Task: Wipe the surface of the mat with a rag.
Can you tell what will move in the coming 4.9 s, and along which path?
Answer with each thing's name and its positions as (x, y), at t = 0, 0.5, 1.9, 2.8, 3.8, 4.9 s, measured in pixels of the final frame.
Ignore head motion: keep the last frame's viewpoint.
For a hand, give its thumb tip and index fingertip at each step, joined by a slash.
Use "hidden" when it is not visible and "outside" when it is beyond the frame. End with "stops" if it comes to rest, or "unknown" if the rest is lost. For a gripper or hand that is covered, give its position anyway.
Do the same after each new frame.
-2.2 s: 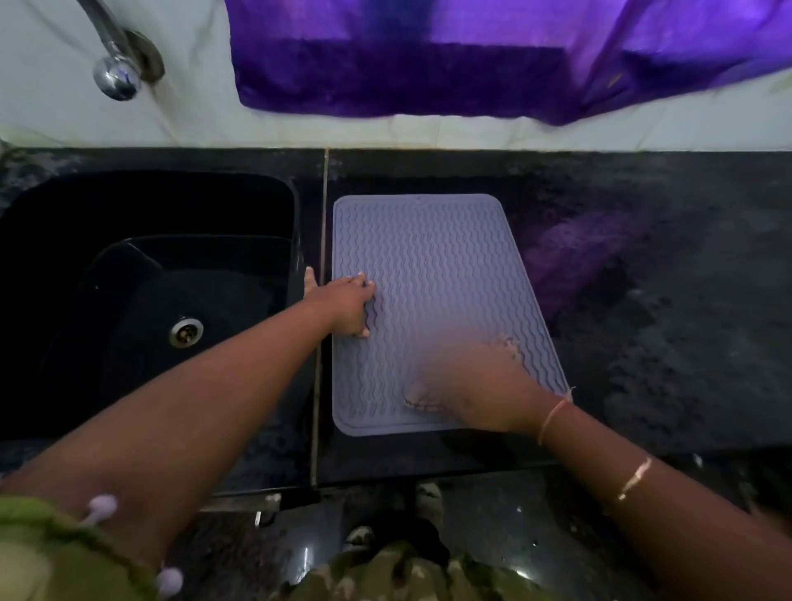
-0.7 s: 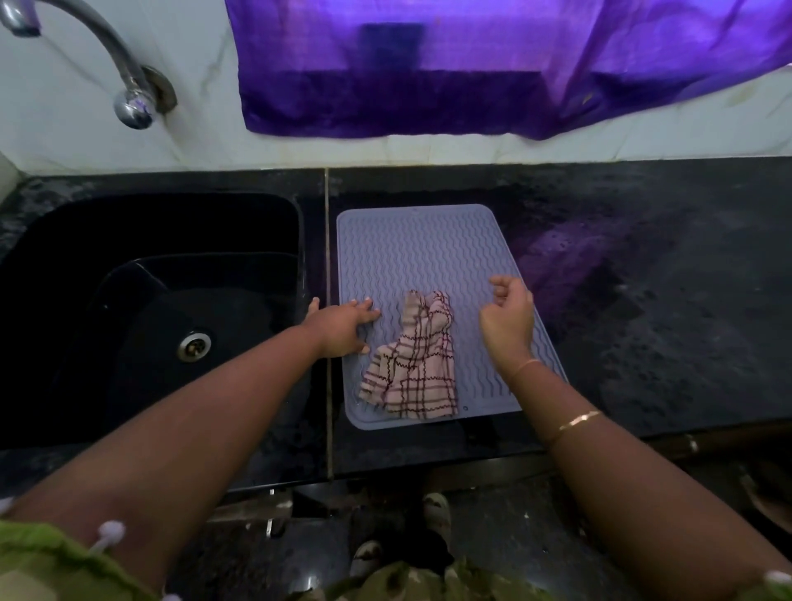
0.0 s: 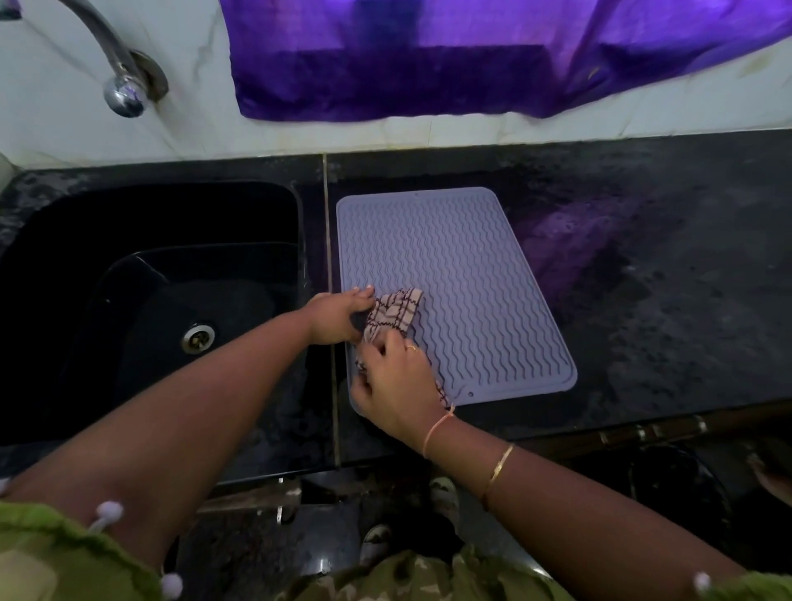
checkered cloth rag: (392, 327) (413, 323) (396, 358) (448, 345) (389, 342) (386, 287)
left hand: (363, 338)/(377, 292) (362, 343)/(380, 293) (375, 337)/(363, 342) (356, 342)/(360, 292) (356, 341)/(363, 299) (358, 343)/(360, 301)
right hand: (361, 383)/(370, 363) (436, 361)/(418, 336) (406, 307)/(407, 297) (393, 399)/(393, 373) (411, 315)/(412, 298) (402, 276)/(397, 268)

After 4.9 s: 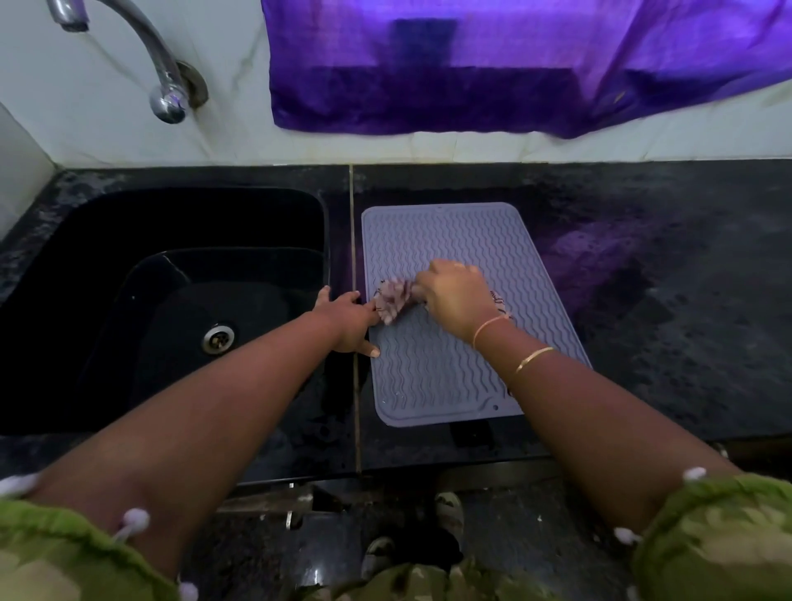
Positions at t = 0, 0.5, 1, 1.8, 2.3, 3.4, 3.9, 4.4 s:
checkered cloth rag: (408, 297) (444, 298) (408, 350) (421, 336) (430, 344) (474, 214) (473, 290) (515, 238)
left hand: (381, 351)/(384, 310) (380, 349)/(385, 300) (374, 350)/(382, 317) (377, 351)/(382, 317) (376, 352)/(380, 296) (423, 343)/(425, 269) stops
right hand: (428, 288)/(422, 280) (428, 241)/(436, 257) (405, 421)/(386, 389) (450, 379)/(451, 380) (429, 395)/(411, 356) (455, 194)/(450, 192) (480, 327)/(465, 327) (536, 185)/(507, 195)

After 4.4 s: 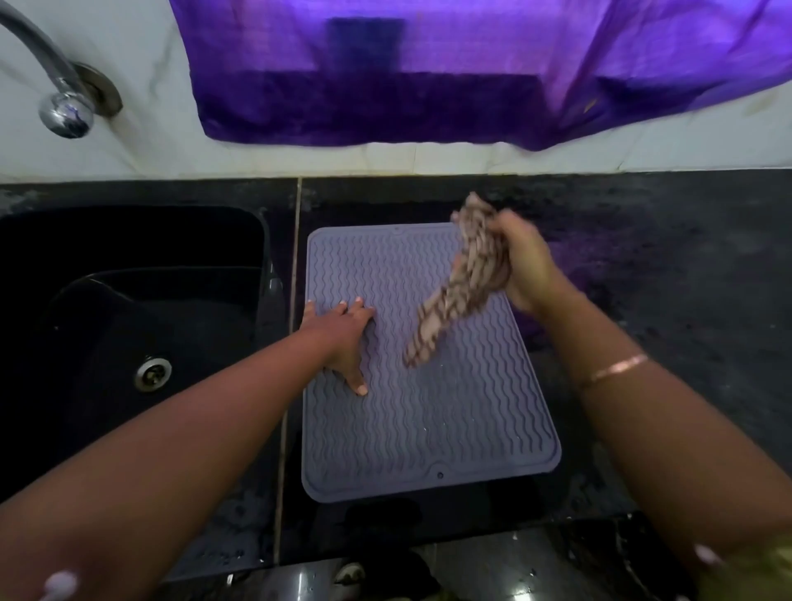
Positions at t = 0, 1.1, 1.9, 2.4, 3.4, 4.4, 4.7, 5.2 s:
checkered cloth rag: (464, 279) (430, 358) (458, 347) (440, 398) (498, 314) (490, 353) (451, 378) (472, 287)
left hand: (364, 393)/(371, 304) (364, 392)/(368, 301) (365, 391)/(369, 301) (364, 391)/(368, 301) (433, 380)/(404, 283) (409, 385)/(402, 291) (410, 382)/(406, 287) (406, 386)/(410, 288)
right hand: (484, 220)/(453, 231) (439, 410)/(426, 376) (508, 292)/(502, 287) (434, 447)/(430, 396) (431, 295)/(445, 261) (523, 338)/(506, 315) (455, 345)/(464, 321) (497, 259)/(500, 232)

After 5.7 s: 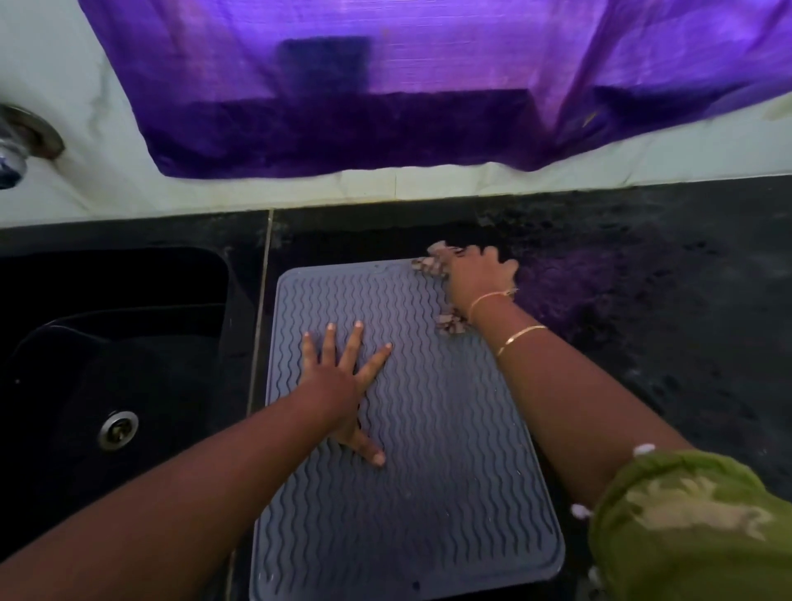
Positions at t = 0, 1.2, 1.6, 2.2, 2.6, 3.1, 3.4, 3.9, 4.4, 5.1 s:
checkered cloth rag: (444, 283) (496, 406) (448, 309) (444, 508) (511, 456) (459, 444) (540, 566) (496, 465) (472, 449) (484, 435)
left hand: (380, 459)/(387, 341) (387, 455)/(387, 366) (385, 489)/(386, 368) (385, 492)/(386, 370) (401, 510)/(407, 413) (424, 561)/(403, 421) stops
right hand: (452, 284)/(449, 246) (512, 386)/(467, 350) (418, 296)/(456, 265) (483, 567)/(442, 527) (528, 468)/(501, 435) (456, 482)/(470, 421) (508, 537)/(523, 454) (538, 551)/(501, 496) (458, 513)/(453, 450) (510, 438)/(532, 452)

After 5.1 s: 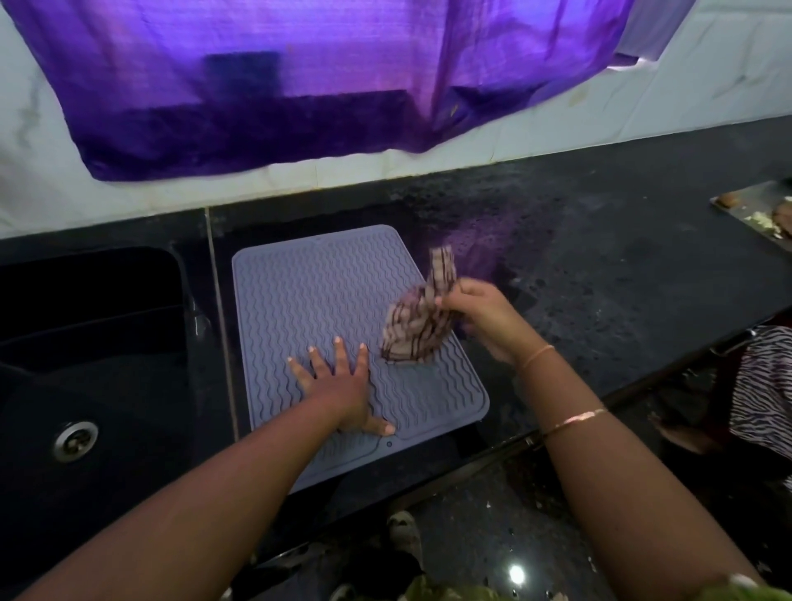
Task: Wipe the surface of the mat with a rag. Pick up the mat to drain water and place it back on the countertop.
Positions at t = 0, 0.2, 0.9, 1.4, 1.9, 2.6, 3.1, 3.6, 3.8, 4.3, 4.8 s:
gray silicone drying mat: (345, 343) (345, 343) (345, 343) (345, 343) (345, 343) (345, 343) (345, 343) (345, 343) (345, 343) (349, 329) (336, 266)
checkered cloth rag: (418, 317) (428, 341) (443, 380) (471, 339) (487, 290) (495, 282) (474, 284) stops
left hand: (393, 430)/(358, 342) (393, 429)/(358, 341) (394, 428)/(359, 340) (393, 427)/(360, 341) (444, 322)/(421, 303) (492, 271)/(493, 268) (448, 271)/(440, 272) (381, 364)/(381, 355) (359, 442)/(354, 423) (349, 432)/(341, 427) (298, 277)/(280, 233)
right hand: (433, 307)/(447, 305) (480, 303)/(483, 314) (441, 429)/(433, 385) (463, 363)/(462, 329) (504, 252)/(483, 255) (520, 254)/(526, 251) (470, 341)/(461, 302) (420, 369)/(407, 360) (394, 414)/(384, 396) (360, 452)/(372, 419) (425, 234)/(416, 245)

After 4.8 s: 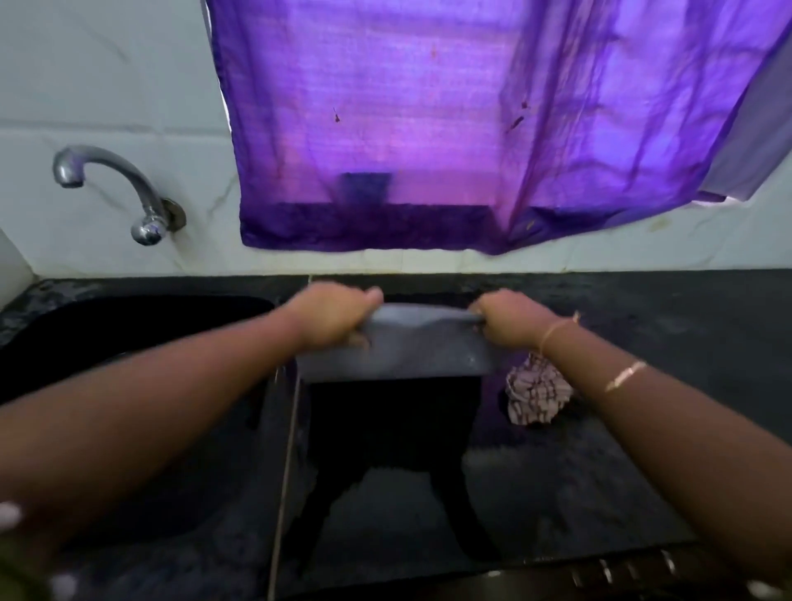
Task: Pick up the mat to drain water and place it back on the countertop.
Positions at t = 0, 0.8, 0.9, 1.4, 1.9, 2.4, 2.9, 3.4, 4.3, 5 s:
gray silicone drying mat: (402, 341) (392, 169) (394, 160) (404, 176) (388, 209) (408, 194) (397, 219) (392, 194) (396, 360) (401, 396)
left hand: (370, 343)/(364, 306) (318, 22)/(333, 8) (318, 2)/outside (321, 60)/(331, 50) (325, 93)/(335, 92) (326, 74)/(332, 68) (320, 97)/(327, 93) (317, 98)/(330, 94) (338, 433)/(362, 426) (350, 497)/(340, 477)
right hand: (483, 327)/(474, 335) (499, 41)/(478, 41) (503, 27)/(482, 23) (500, 72)/(484, 59) (482, 107)/(470, 109) (491, 107)/(477, 98) (483, 120)/(470, 115) (478, 125)/(459, 119) (483, 423)/(453, 410) (479, 471)/(456, 454)

